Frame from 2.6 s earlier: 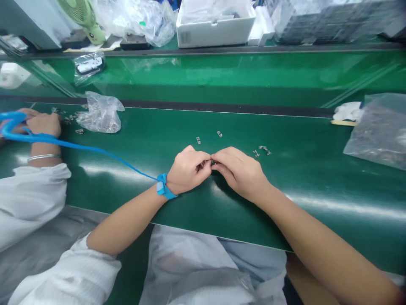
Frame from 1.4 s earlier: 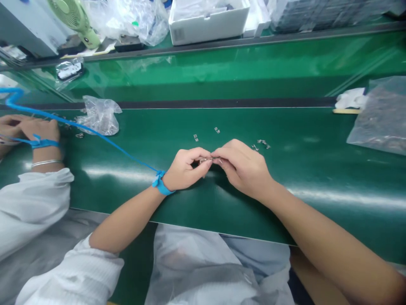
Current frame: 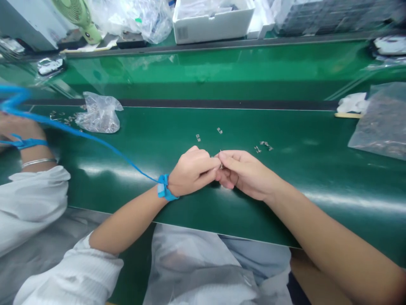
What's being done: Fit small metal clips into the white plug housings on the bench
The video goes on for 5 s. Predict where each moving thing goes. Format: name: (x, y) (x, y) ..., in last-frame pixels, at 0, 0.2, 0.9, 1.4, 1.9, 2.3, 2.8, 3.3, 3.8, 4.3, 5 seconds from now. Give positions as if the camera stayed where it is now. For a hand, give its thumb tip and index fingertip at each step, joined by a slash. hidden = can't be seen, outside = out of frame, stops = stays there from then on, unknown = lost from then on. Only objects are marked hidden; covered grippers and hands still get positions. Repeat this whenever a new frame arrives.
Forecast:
small metal clip: (221, 163) (220, 162) (210, 157) (216, 162) (216, 160) (216, 158) (215, 155) (215, 157) (216, 150) (215, 153) (218, 155)
left hand: (215, 165)/(214, 173) (215, 167)/(218, 170) (210, 158)/(206, 165) (211, 163)/(208, 172) (208, 159)/(208, 167) (208, 151)/(201, 160) (207, 157)/(210, 144) (212, 157)/(216, 156) (211, 154)/(214, 153) (212, 158)/(212, 162) (211, 161)/(217, 164)
right hand: (217, 152)/(218, 169) (218, 157)/(220, 160) (218, 158)/(217, 149) (218, 166)/(219, 163) (217, 162)/(219, 158) (223, 163)/(222, 172) (219, 155)/(218, 152) (217, 159)/(219, 160) (222, 155)/(223, 152) (220, 158)/(224, 155) (219, 156)/(228, 151)

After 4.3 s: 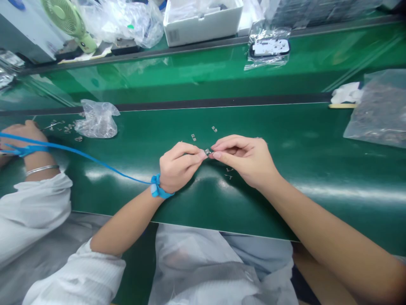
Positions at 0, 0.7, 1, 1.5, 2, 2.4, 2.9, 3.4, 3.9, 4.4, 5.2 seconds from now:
small metal clip: (208, 152) (212, 153) (209, 154) (195, 160) (195, 160) hidden hidden hidden hidden hidden hidden
small metal clip: hidden hidden hidden hidden (191, 145) (206, 152) (209, 154) (208, 157) hidden hidden hidden
small metal clip: hidden hidden hidden hidden hidden hidden hidden hidden hidden (204, 157) (213, 154)
left hand: (206, 157)/(205, 161) (205, 159)/(211, 162) (204, 156)/(207, 158) (186, 154)/(191, 153) (188, 144)/(189, 148) (206, 153)/(204, 148) (208, 156)/(201, 157) (208, 158)/(205, 149) (177, 141)/(182, 139) (194, 153)/(196, 155) (193, 150)/(193, 153)
right hand: (213, 156)/(216, 153) (212, 154)/(221, 149) (212, 153)/(219, 147) (207, 163)/(201, 164) (213, 149)/(210, 149) (210, 155)/(210, 157) (212, 157)/(217, 155) (210, 163)/(214, 162) (206, 164)/(201, 164) (208, 155)/(205, 160) (214, 155)/(215, 153)

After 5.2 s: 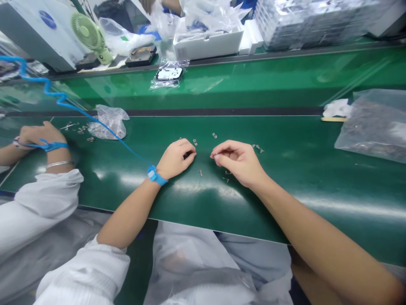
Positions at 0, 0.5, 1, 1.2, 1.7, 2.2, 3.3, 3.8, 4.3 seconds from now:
white plug housing: hidden outside outside outside (305, 209) (275, 204) (274, 203) (277, 205) (238, 202)
small metal clip: (212, 157) (211, 153) hidden hidden hidden (290, 197) (294, 197) (294, 197) hidden
left hand: (194, 153)/(194, 156) (193, 151)/(193, 153) (196, 143)/(192, 141) (198, 144)/(194, 143) (286, 240)/(295, 219) (296, 251)/(290, 215) (300, 249)/(302, 211) (292, 239)/(293, 213) (289, 246)/(275, 212)
right hand: (212, 157)/(213, 155) (213, 151)/(214, 153) outside outside (345, 216)/(334, 211) (302, 204)/(292, 202) (303, 205)/(299, 204) (308, 204)/(301, 195) (285, 213)/(272, 211)

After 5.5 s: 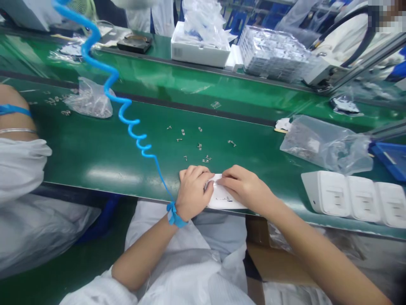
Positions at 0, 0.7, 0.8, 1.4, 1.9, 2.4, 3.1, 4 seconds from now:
white plug housing: (219, 192) (218, 191) (218, 191) (231, 190) (241, 192) (224, 188) (198, 193) (201, 191)
small metal clip: (214, 181) (216, 181) (217, 180) (261, 180) (264, 193) (277, 198) hidden hidden
left hand: (211, 181)/(216, 179) (212, 178)/(215, 180) (212, 178)/(215, 179) (214, 185)/(210, 188) (232, 201)/(222, 212) (209, 184)/(203, 187) (182, 180)/(183, 175) (187, 178)/(187, 171)
right hand: (224, 181)/(220, 184) (226, 182)/(222, 188) (227, 182)/(222, 188) (262, 183)/(270, 179) (262, 192)/(271, 193) (278, 199)/(282, 199) (216, 144)/(214, 144) (188, 157)/(184, 159)

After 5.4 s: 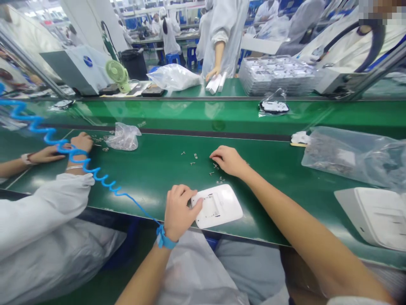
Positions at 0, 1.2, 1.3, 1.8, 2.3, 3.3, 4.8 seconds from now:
white plug housing: (216, 206) (216, 205) (216, 207) (217, 206) (218, 206) (231, 205) (231, 205)
left hand: (199, 198)/(198, 195) (201, 199)/(199, 195) (200, 199)/(199, 195) (200, 199)/(198, 197) (201, 199)/(198, 197) (217, 178)/(217, 181) (215, 175)/(217, 175)
right hand: (215, 157)/(211, 159) (204, 158)/(199, 158) (200, 159)/(195, 159) (189, 156)/(186, 157) (185, 148)/(181, 149) (228, 178)/(223, 181) (225, 174)/(222, 173)

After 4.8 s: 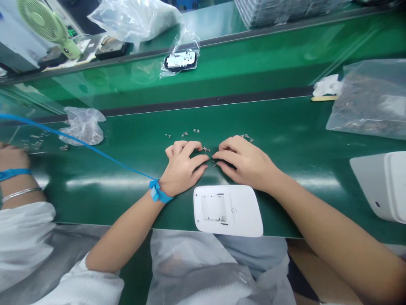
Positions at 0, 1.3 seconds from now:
left hand: (206, 163)/(208, 161) (190, 149)/(189, 150)
right hand: (219, 161)/(215, 159) (260, 131)/(256, 131)

